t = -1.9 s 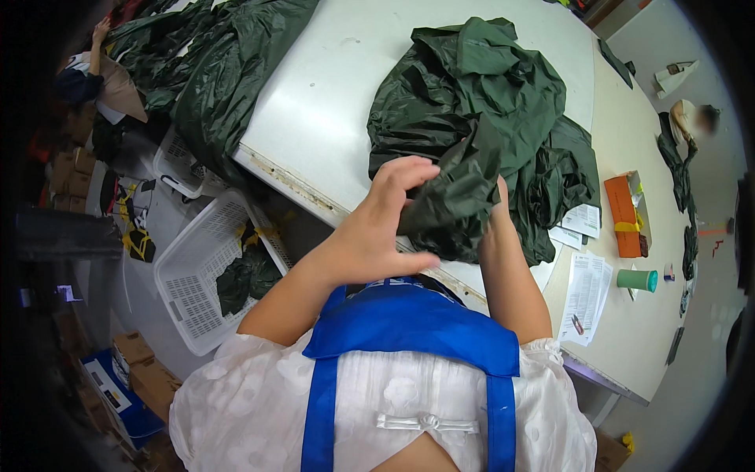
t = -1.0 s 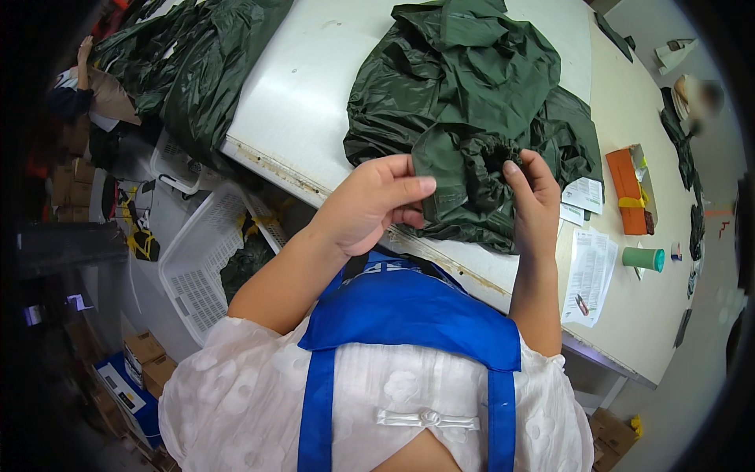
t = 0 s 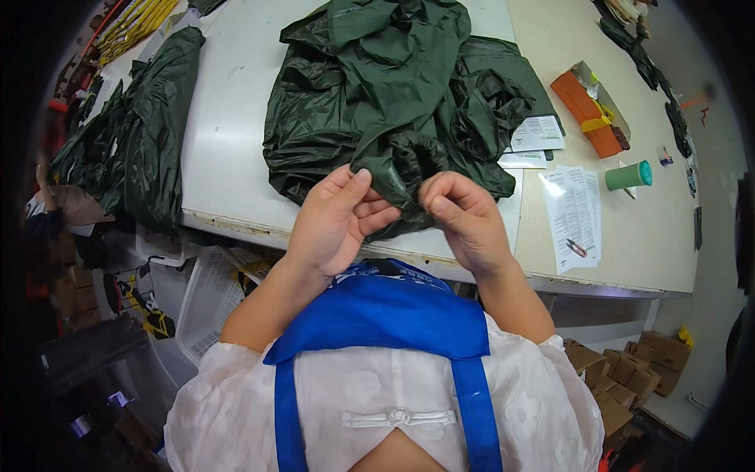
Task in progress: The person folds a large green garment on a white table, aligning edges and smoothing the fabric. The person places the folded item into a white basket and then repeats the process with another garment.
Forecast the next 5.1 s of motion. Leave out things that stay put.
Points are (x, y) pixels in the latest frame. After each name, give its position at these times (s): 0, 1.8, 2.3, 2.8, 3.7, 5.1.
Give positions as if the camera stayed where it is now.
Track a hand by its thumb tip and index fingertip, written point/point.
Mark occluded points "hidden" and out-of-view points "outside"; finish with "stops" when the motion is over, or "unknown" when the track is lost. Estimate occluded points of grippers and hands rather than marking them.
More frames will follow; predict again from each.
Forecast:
dark green raincoat garment: (383, 106) (356, 115) (387, 113) (349, 124) (356, 151) (338, 146)
left hand: (358, 166)/(379, 167) (109, 271)/(107, 261) (310, 121)/(308, 84) (170, 122)/(176, 114) (285, 99)/(297, 82) (279, 215)/(278, 209)
right hand: (429, 203)/(425, 203) (371, 231)/(358, 199) (461, 243)/(451, 246) (534, 247)/(532, 246) (379, 218)/(377, 197) (384, 194)/(382, 180)

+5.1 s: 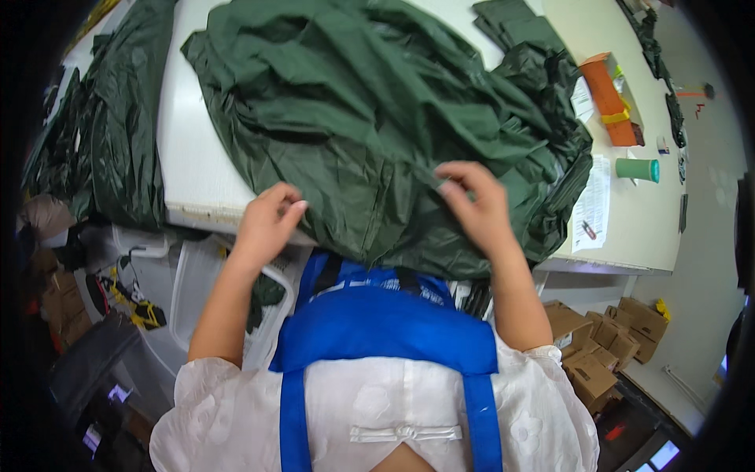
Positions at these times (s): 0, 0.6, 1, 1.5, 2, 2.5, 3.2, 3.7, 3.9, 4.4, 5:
dark green raincoat garment: (383, 124) (403, 132) (473, 100) (409, 134) (398, 122) (386, 138) (373, 128) (387, 119) (382, 124) (385, 148) (422, 109)
left hand: (302, 209)/(299, 200) (421, 65)/(454, 34) (403, 7)/(420, 5) (337, 168)/(333, 148) (344, 139)/(355, 118) (376, 187)/(383, 164) (353, 201)/(374, 154) (323, 221)/(336, 163) (321, 223)/(336, 167) (314, 180)/(302, 131) (500, 117)/(489, 57)
right hand: (445, 188)/(442, 172) (579, 105)/(576, 98) (727, 238)/(727, 216) (683, 173)/(696, 174) (530, 156)/(521, 141) (500, 173)/(473, 149) (522, 148)/(517, 142) (487, 176)/(490, 176) (484, 185)/(483, 185) (582, 161)/(598, 173) (524, 161)/(524, 141)

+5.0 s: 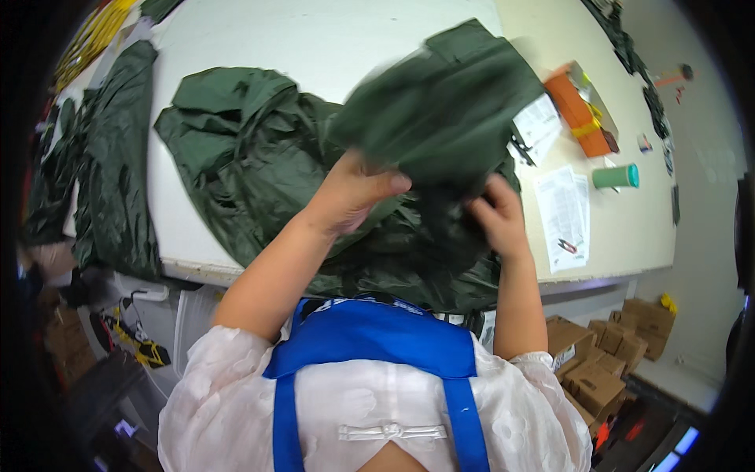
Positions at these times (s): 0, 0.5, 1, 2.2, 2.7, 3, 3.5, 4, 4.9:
dark green raincoat garment: (354, 177) (308, 197) (291, 199) (358, 188) (322, 188) (303, 193) (298, 191) (344, 178) (376, 190)
small pink thread snips: (567, 245) (567, 245) (567, 245) (563, 247) (428, 236) (387, 251) (401, 243) (421, 242) (527, 173)
left hand: (406, 184)/(408, 115) (353, 221)/(356, 186) (364, 224)/(365, 164) (382, 255)/(389, 223) (373, 250)/(371, 228) (361, 260)/(364, 238) (368, 267)/(368, 239) (342, 245)/(360, 236) (348, 175)/(351, 158)
right hand: (467, 204)/(466, 184) (461, 170)/(438, 146) (405, 247)/(402, 185) (568, 244)/(569, 247) (428, 245)/(429, 199) (391, 267)/(382, 225) (381, 277)/(384, 213) (387, 274)/(394, 245) (512, 179)/(526, 170)

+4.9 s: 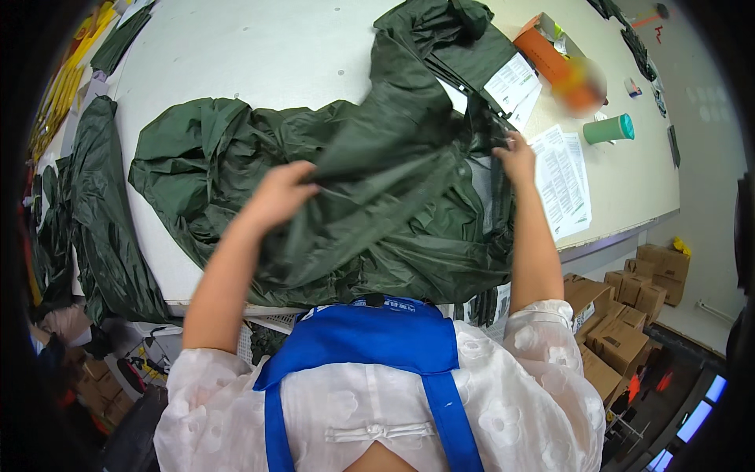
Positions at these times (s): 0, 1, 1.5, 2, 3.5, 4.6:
dark green raincoat garment: (348, 195) (287, 202) (260, 245) (227, 252) (231, 231) (216, 262)
small pink thread snips: (508, 140) (443, 148) (345, 167) (246, 225) (237, 278) (290, 349)
left hand: (313, 189)/(313, 169) (219, 162)/(226, 160) (251, 241)/(222, 184) (248, 262)/(232, 250) (190, 300)/(176, 282) (209, 302)/(204, 285)
right hand: (494, 150)/(508, 137) (384, 157)/(377, 149) (330, 176)/(286, 140) (261, 238)/(244, 227) (259, 275)/(254, 270) (299, 339)/(288, 342)

